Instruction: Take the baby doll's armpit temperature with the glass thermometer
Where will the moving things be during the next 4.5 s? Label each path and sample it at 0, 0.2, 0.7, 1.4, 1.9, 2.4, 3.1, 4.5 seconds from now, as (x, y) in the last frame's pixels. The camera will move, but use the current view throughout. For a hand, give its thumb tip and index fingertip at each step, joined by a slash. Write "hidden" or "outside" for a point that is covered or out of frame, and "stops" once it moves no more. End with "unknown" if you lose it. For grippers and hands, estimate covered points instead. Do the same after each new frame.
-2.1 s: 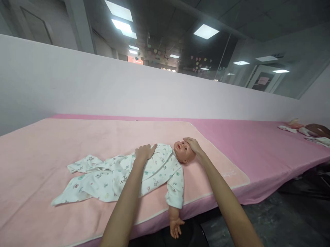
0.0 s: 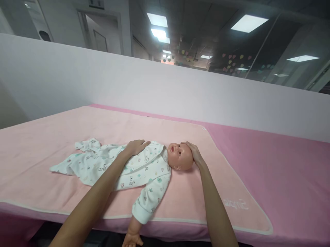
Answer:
left hand: (150, 142)/(145, 148) (150, 142)/(145, 148) (150, 142)/(145, 148) (150, 142)/(145, 148) (150, 142)/(145, 148) (150, 142)/(145, 148) (155, 157)/(151, 154) (151, 132)/(152, 136)
right hand: (186, 142)/(182, 144) (191, 140)/(187, 139) (186, 142)/(181, 145) (188, 143)/(181, 144) (191, 141)/(187, 138) (188, 142)/(183, 143) (188, 143)/(183, 145) (163, 144)/(160, 145)

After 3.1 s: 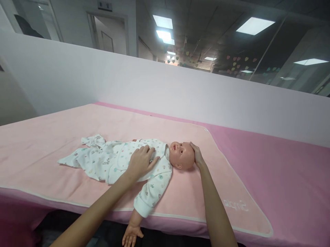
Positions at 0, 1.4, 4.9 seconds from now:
left hand: (157, 154)/(154, 151) (154, 130)/(154, 134) unknown
right hand: (190, 143)/(184, 144) (165, 142)/(163, 143) (185, 199)/(180, 199)

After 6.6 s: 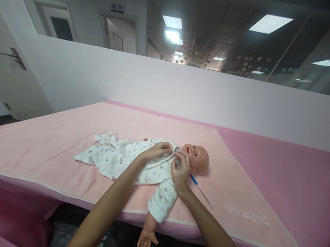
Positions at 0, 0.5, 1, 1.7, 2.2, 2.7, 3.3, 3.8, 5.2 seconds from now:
left hand: (174, 151)/(173, 153) (172, 150)/(173, 150) (173, 153)/(175, 153) (174, 153)/(175, 150) (174, 155)/(174, 157) (174, 154)/(174, 156) (173, 152)/(174, 156) (173, 153)/(174, 155) (173, 159)/(175, 156)

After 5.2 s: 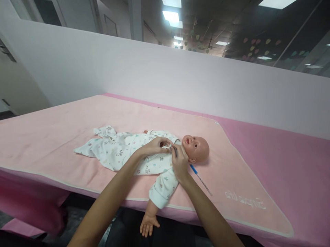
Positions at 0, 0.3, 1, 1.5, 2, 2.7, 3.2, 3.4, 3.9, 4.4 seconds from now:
left hand: (172, 150)/(174, 147) (172, 148)/(174, 147) (171, 146)/(174, 146) (171, 145)/(172, 147) (169, 144)/(171, 142) (158, 158)/(160, 150) (134, 159)/(139, 157) (129, 151)/(135, 151) (155, 149)/(159, 146) (157, 152)/(159, 147)
right hand: (174, 148)/(170, 146) (174, 147)/(170, 145) (175, 147)/(171, 144) (175, 146)/(171, 145) (173, 147)/(170, 146) (169, 148)/(163, 148) (165, 151)/(159, 152) (163, 150)/(158, 148) (162, 148)/(159, 148) (163, 151)/(160, 150)

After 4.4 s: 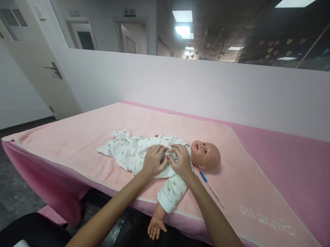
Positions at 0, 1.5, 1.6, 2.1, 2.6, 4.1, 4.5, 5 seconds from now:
left hand: (166, 156)/(169, 151) (165, 153)/(167, 150) (165, 153)/(167, 150) (164, 152)/(165, 149) (164, 153)/(167, 154) (150, 156)/(153, 152) (146, 153)/(151, 150) (152, 157)/(154, 153)
right hand: (172, 155)/(169, 154) (171, 152)/(168, 152) (171, 152)/(168, 153) (171, 152)/(168, 153) (172, 152)/(167, 152) (164, 157)/(158, 155) (156, 157)/(154, 155) (156, 154)/(154, 155)

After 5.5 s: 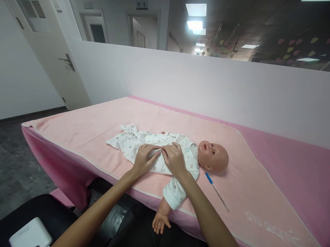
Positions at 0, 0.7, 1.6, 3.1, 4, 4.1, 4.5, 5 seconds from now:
left hand: (159, 152)/(161, 149) (159, 152)/(160, 149) (160, 152)/(160, 149) (158, 153)/(158, 152) (158, 153)/(156, 155) (158, 153)/(156, 155) (158, 153)/(157, 155) (158, 152)/(159, 151)

